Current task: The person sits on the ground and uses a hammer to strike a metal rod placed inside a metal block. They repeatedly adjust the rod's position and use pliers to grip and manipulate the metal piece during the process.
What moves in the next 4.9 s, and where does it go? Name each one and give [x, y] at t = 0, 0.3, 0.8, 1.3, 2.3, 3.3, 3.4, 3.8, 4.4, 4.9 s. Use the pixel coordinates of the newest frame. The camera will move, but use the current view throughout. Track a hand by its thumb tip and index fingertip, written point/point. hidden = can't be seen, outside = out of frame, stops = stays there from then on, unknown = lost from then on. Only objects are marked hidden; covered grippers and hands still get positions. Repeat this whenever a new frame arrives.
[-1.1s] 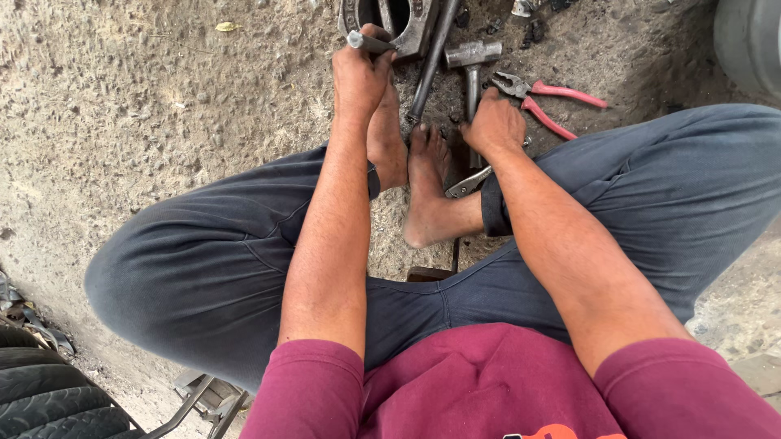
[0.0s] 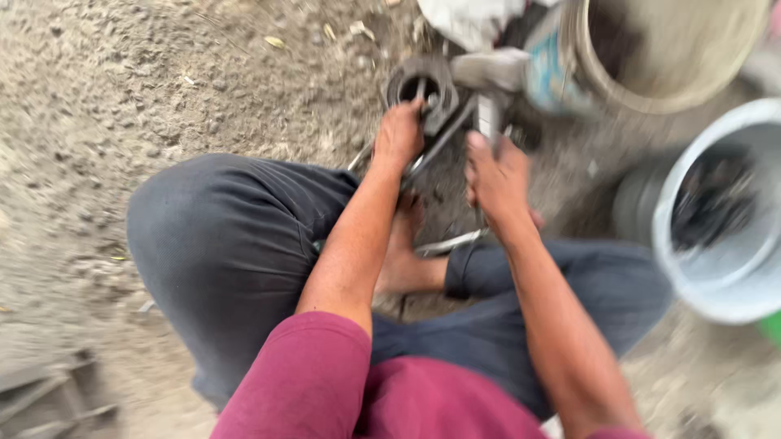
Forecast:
silver steel hammer: [489, 104] [653, 163] [519, 156] [522, 154] [510, 154] [658, 156] [443, 134] [686, 163] [486, 169] [481, 196]
dark steel chisel rod: [427, 106] [427, 114] [416, 94] [394, 92] [396, 90] [413, 115] [414, 124] [410, 116] [405, 108] [368, 113]
left hand: [415, 124]/[425, 106] [407, 130]/[421, 112] [409, 119]/[416, 98] [414, 109]/[409, 104] [414, 106]/[408, 103] [399, 124]/[405, 114] [396, 122]/[405, 114] [395, 126]/[403, 116] [407, 121]/[403, 113] [390, 112]/[389, 114]
right hand: [478, 139]/[475, 154] [614, 131]/[598, 131] [491, 187]/[490, 202] [495, 183]/[495, 196] [484, 186]/[487, 195] [470, 184]/[479, 179] [440, 185]/[450, 178] [559, 145]/[576, 147] [465, 204]/[469, 213] [465, 216]/[477, 222]

